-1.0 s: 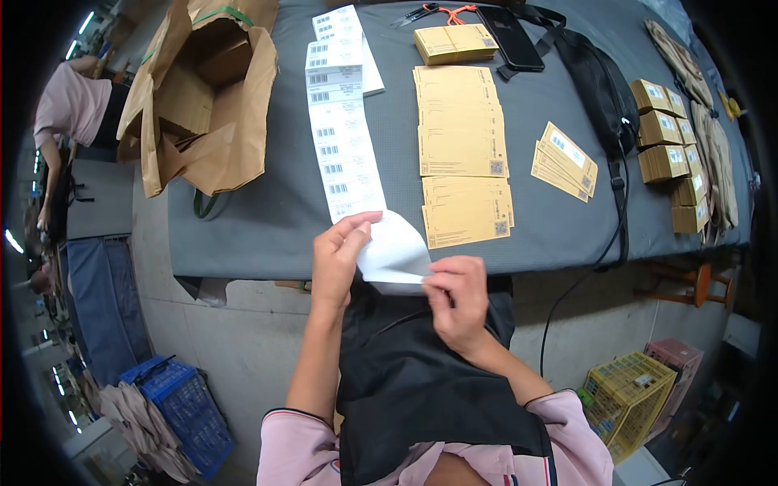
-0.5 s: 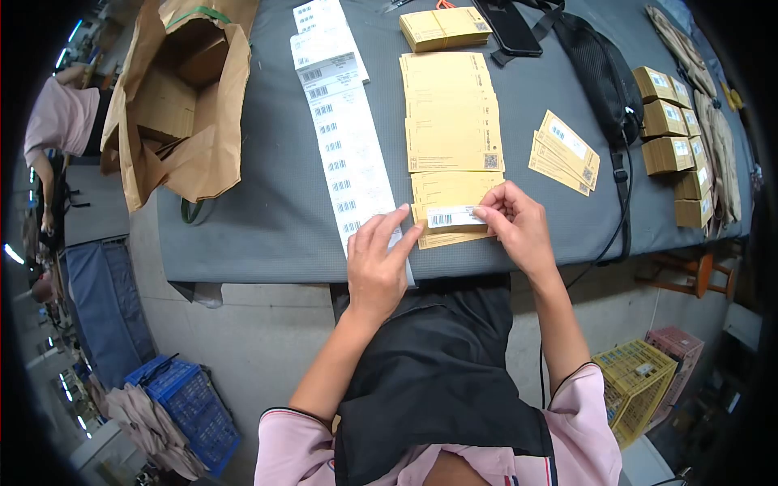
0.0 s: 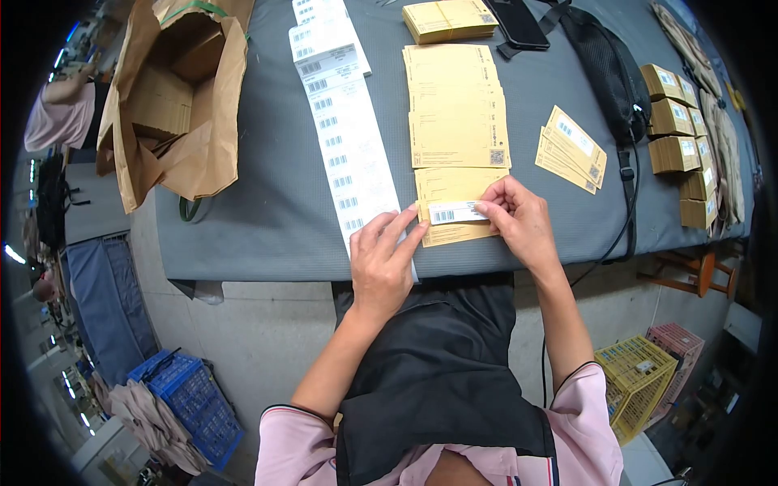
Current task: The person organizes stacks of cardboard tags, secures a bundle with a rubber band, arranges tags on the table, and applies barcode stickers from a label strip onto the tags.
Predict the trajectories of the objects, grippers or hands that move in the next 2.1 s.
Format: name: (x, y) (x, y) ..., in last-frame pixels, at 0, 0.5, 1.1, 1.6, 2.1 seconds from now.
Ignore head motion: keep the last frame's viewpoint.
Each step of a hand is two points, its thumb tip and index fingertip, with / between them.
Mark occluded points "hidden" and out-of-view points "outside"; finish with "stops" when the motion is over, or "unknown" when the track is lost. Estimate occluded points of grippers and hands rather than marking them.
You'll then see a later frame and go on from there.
left hand: (405, 245)/(423, 223) (407, 246)/(421, 223) (409, 246)/(433, 221) (416, 245)/(441, 224) (438, 255)/(442, 228)
right hand: (479, 203)/(486, 204) (478, 204)/(485, 204) (473, 207)/(486, 201) (476, 223)/(509, 186) (503, 255)/(532, 220)

